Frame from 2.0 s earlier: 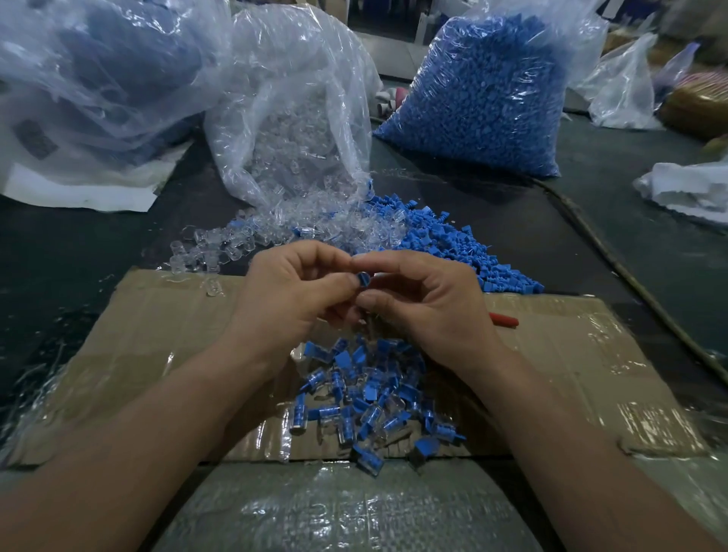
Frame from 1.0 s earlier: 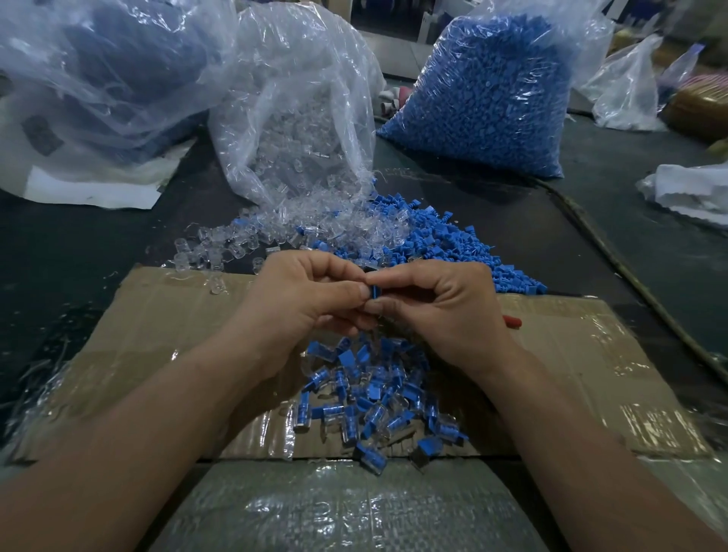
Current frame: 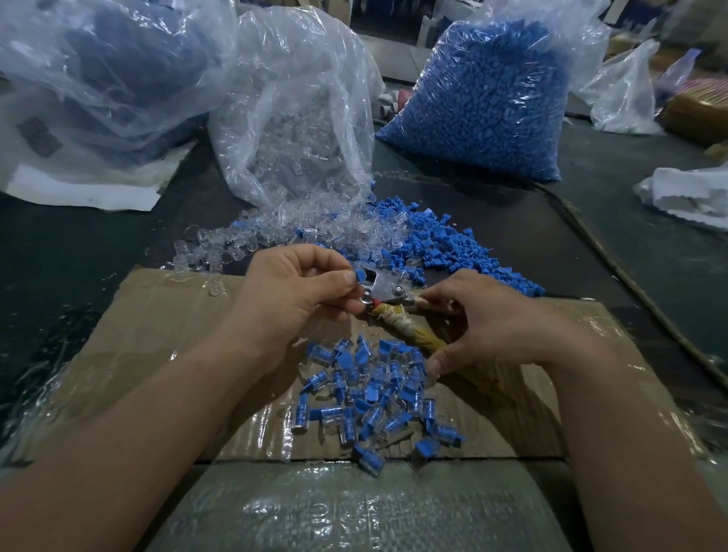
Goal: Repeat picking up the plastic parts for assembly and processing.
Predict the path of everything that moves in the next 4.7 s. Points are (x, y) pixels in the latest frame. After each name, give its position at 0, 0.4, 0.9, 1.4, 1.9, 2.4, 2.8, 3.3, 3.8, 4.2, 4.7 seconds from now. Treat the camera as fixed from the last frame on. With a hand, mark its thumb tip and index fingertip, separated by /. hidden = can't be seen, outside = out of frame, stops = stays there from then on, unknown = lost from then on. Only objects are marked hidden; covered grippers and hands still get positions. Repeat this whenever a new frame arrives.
metal pliers with wrapped handle: (412, 322) (415, 314) (421, 302) (431, 268) (410, 285) (407, 289) (407, 289) (408, 289) (414, 298) (411, 307) (408, 321)
blue and clear plastic assembly: (359, 275) (356, 273) (345, 259) (345, 255) (341, 254) (343, 257) (341, 259) (341, 255) (376, 298) hidden hidden
left hand: (356, 283)/(353, 276) (351, 280)/(352, 273) (342, 267)/(340, 260) (341, 262)/(340, 255) (342, 261)/(341, 256) (341, 264)/(342, 258) (341, 264)/(341, 261) (336, 262)/(339, 257) (369, 296)/(377, 290) (371, 289)/(373, 291) (303, 257)/(308, 229)
right hand: (413, 366)/(409, 292) (420, 336)/(411, 299) (422, 315)/(417, 304) (408, 285)/(430, 268) (382, 301)/(400, 279) (380, 304)/(397, 297) (381, 305)/(395, 296) (382, 299)/(390, 282) (387, 324)/(397, 283) (384, 335)/(393, 283) (379, 322)/(390, 294)

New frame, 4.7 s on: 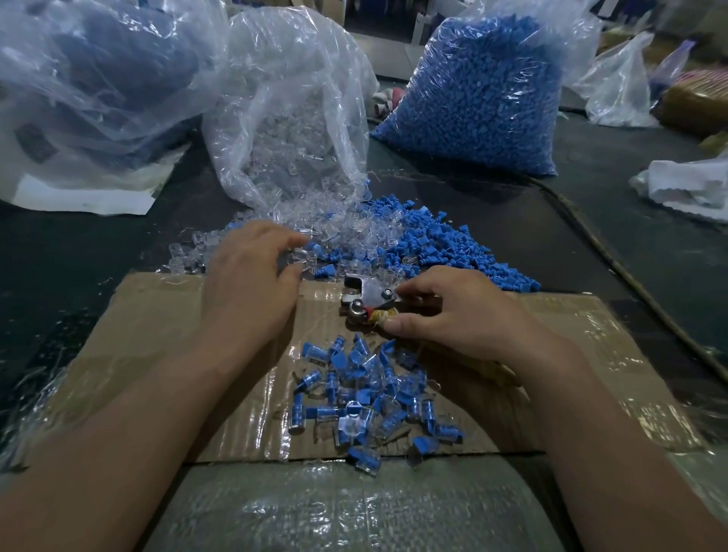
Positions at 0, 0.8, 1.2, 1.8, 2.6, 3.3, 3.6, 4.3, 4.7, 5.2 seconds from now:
clear plastic shell: hidden (305, 242) (335, 256) (342, 264) (346, 266) (350, 273) (356, 277) (362, 289) (363, 287) (353, 282)
blue plastic insert: hidden hidden hidden (418, 271) (418, 261) (360, 273) (364, 277) (365, 289) (366, 287) (355, 279)
left hand: (297, 257)/(302, 229) (299, 246)/(302, 212) (325, 257)/(338, 235) (337, 268)/(350, 240) (340, 271)/(344, 264) (357, 280)/(357, 270) (360, 283)/(363, 274) (343, 289)/(360, 288) (363, 298)/(363, 287) (350, 289)/(351, 280)
right hand: (373, 320)/(385, 292) (434, 258)/(428, 256) (413, 270)/(398, 263) (418, 272)/(410, 255) (413, 266)/(413, 259) (357, 277)/(365, 276) (350, 291)/(364, 282) (358, 300)/(355, 258) (361, 298)/(360, 253) (407, 274)/(408, 254)

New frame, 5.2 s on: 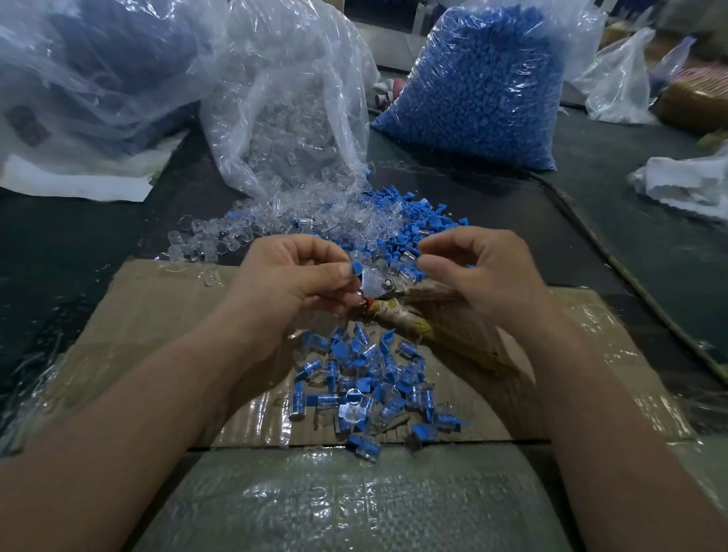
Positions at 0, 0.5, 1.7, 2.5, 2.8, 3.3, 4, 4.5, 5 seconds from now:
metal pliers with wrapped handle: (407, 318) (406, 315) (401, 274) (399, 274) (403, 274) (409, 296) (405, 313) stops
clear plastic shell: (355, 272) (346, 262) (335, 244) (333, 243) (330, 241) (381, 318) hidden hidden hidden
blue plastic insert: (357, 269) (347, 258) (331, 241) (329, 241) (327, 237) (383, 316) hidden hidden hidden
left hand: (352, 279)/(352, 270) (342, 267)/(342, 261) (330, 248)/(331, 242) (326, 244)/(331, 241) (319, 244)/(323, 238) (383, 309)/(383, 300) (325, 261)/(342, 231) (329, 268)/(346, 245) (315, 277)/(338, 254)
right hand: (408, 265)/(409, 245) (423, 352)/(400, 280) (383, 288)/(392, 265) (383, 289)/(390, 276) (394, 286)/(389, 258) (386, 327)/(392, 278) (393, 291)/(397, 279) (443, 247)/(438, 252) (405, 263)/(398, 256)

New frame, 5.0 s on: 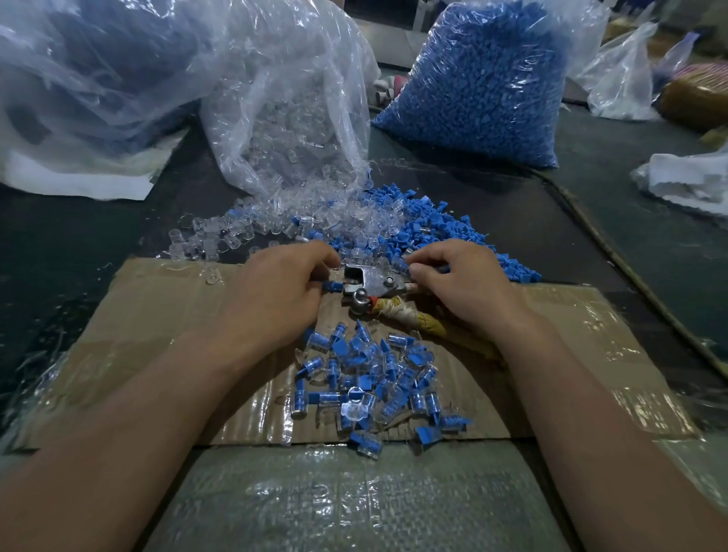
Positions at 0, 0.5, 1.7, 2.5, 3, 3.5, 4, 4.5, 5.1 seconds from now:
clear plastic shell: hidden hidden (314, 263) (325, 257) (350, 252) (348, 248) (358, 254) (356, 259) (355, 271)
clear plastic shell: hidden hidden hidden hidden (416, 264) (426, 243) (381, 247) (425, 241) hidden
left hand: (316, 275)/(340, 252) (289, 262)/(299, 233) (329, 256)/(327, 240) (324, 256)/(339, 243) (346, 258)/(357, 235) (349, 257)/(353, 265) (352, 260)/(366, 273) (353, 260)/(356, 281) (352, 273)/(349, 280)
right hand: (406, 261)/(399, 253) (410, 264)/(410, 266) (413, 262)/(409, 263) (413, 260)/(416, 265) (415, 261)/(410, 262) (433, 235)/(434, 232) (381, 247)/(385, 242) (430, 241)/(424, 234) (418, 267)/(418, 260)

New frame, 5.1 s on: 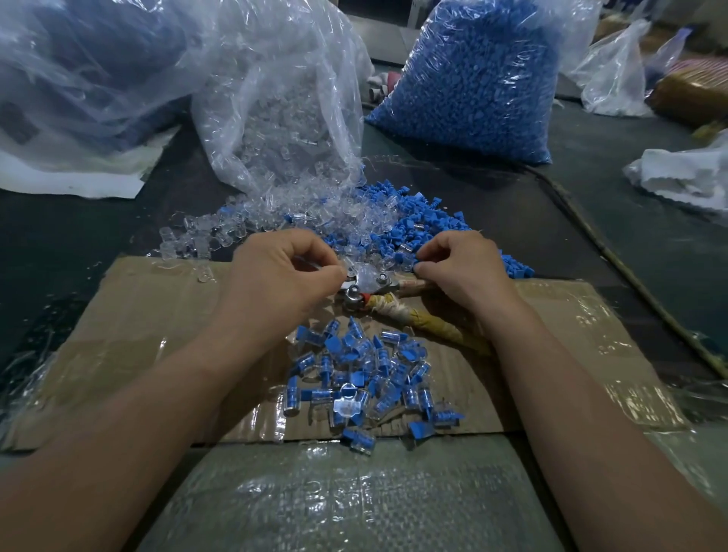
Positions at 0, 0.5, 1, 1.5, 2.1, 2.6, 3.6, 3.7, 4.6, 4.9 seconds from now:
metal pliers with wrapped handle: (404, 312) (404, 312) (404, 312) (404, 312) (404, 312) (404, 312) (401, 310) (403, 307) (394, 258) (390, 262)
clear plastic shell: (346, 266) (343, 266) (341, 251) (346, 261) (349, 265) (353, 268) (338, 256) (337, 256) (325, 235) (323, 233)
blue plastic insert: hidden (415, 261) (363, 259) (353, 259) (353, 265) (356, 268) (339, 251) (338, 253) (322, 232) (320, 230)
left hand: (343, 269)/(340, 276) (339, 273)/(335, 272) (339, 256)/(344, 238) (347, 267)/(355, 252) (350, 276)/(346, 262) (350, 280)/(350, 266) (336, 261)/(332, 255) (333, 264)/(334, 256) (319, 241)/(319, 233) (320, 237)/(320, 229)
right hand: (411, 263)/(410, 256) (416, 258)/(410, 255) (366, 259)/(372, 249) (341, 266)/(359, 252) (344, 277)/(341, 239) (356, 271)/(352, 244) (416, 347)/(398, 272) (414, 332)/(397, 274) (383, 275)/(387, 253) (378, 282)/(382, 258)

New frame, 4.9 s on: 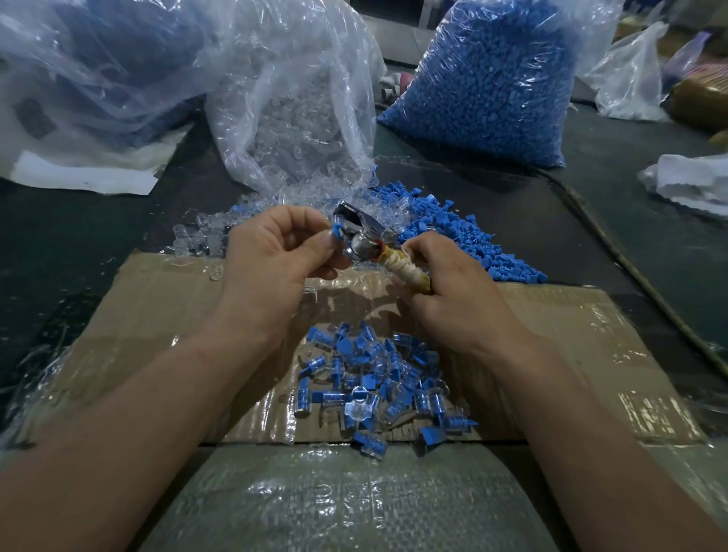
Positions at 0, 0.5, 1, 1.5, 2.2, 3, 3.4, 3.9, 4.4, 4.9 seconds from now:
metal pliers with wrapped handle: (404, 265) (402, 268) (406, 268) (415, 295) (418, 309) stops
clear plastic shell: hidden hidden hidden hidden hidden (350, 253) (351, 255) (354, 261) (359, 263) (360, 269)
blue plastic insert: hidden hidden hidden hidden hidden hidden (444, 266) (445, 254) (375, 257) (370, 266)
left hand: (336, 239)/(337, 231) (334, 240)/(337, 235) (329, 239)/(334, 233) (397, 332)/(390, 321) (326, 264)/(332, 250) (340, 247)/(351, 253) (345, 249)/(352, 254) (349, 258)/(355, 258) (362, 274)/(362, 257) (369, 284)/(365, 262)
right hand: (391, 284)/(397, 261) (403, 289)/(398, 269) (400, 284)/(397, 263) (400, 322)/(406, 272) (408, 286)/(415, 277) (468, 240)/(461, 240) (440, 259)/(437, 255) (441, 247)/(438, 247) (373, 260)/(376, 253) (364, 269)/(376, 269)

